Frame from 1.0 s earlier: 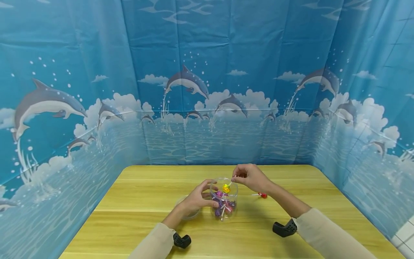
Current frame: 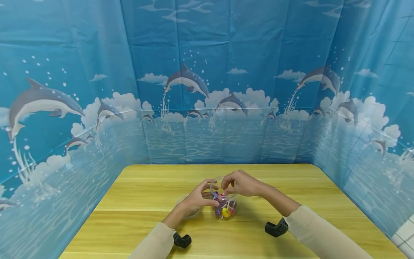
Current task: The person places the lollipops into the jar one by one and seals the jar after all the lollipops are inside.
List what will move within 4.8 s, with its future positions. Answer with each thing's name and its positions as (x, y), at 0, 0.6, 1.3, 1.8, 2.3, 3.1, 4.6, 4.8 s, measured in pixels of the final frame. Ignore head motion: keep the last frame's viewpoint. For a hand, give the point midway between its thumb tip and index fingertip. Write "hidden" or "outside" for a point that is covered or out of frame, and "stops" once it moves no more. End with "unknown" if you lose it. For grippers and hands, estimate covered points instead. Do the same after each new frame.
red lollipop: (263, 194) (263, 194) (263, 194) (263, 194) hidden hidden (250, 180) (246, 177)
right hand: (229, 191) (236, 186) (252, 180) (257, 186) (259, 190) (261, 191) (264, 171) (261, 168)

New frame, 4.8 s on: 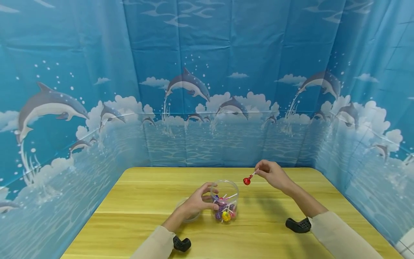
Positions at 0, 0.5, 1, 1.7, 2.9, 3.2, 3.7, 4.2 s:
red lollipop: (247, 181) (233, 178) (223, 190) (223, 196) stops
clear round plastic lid: (189, 211) (189, 211) (189, 211) (189, 211) (189, 211) (189, 211) (189, 204) (197, 191)
left hand: (225, 194) (225, 194) (225, 193) (225, 194) (191, 198) (187, 207) (193, 203) (201, 188)
right hand: (262, 171) (248, 169) (235, 179) (230, 182) (232, 192) stops

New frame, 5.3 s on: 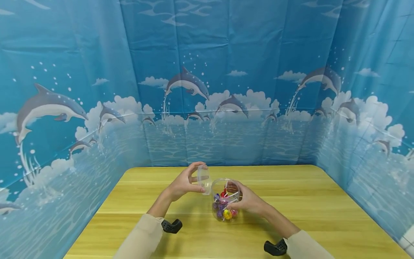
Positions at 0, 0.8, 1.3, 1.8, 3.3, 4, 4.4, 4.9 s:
clear round plastic lid: (204, 180) (217, 179) (226, 184) stops
left hand: (213, 175) (229, 177) (239, 184) (241, 189) (234, 186) (231, 185) stops

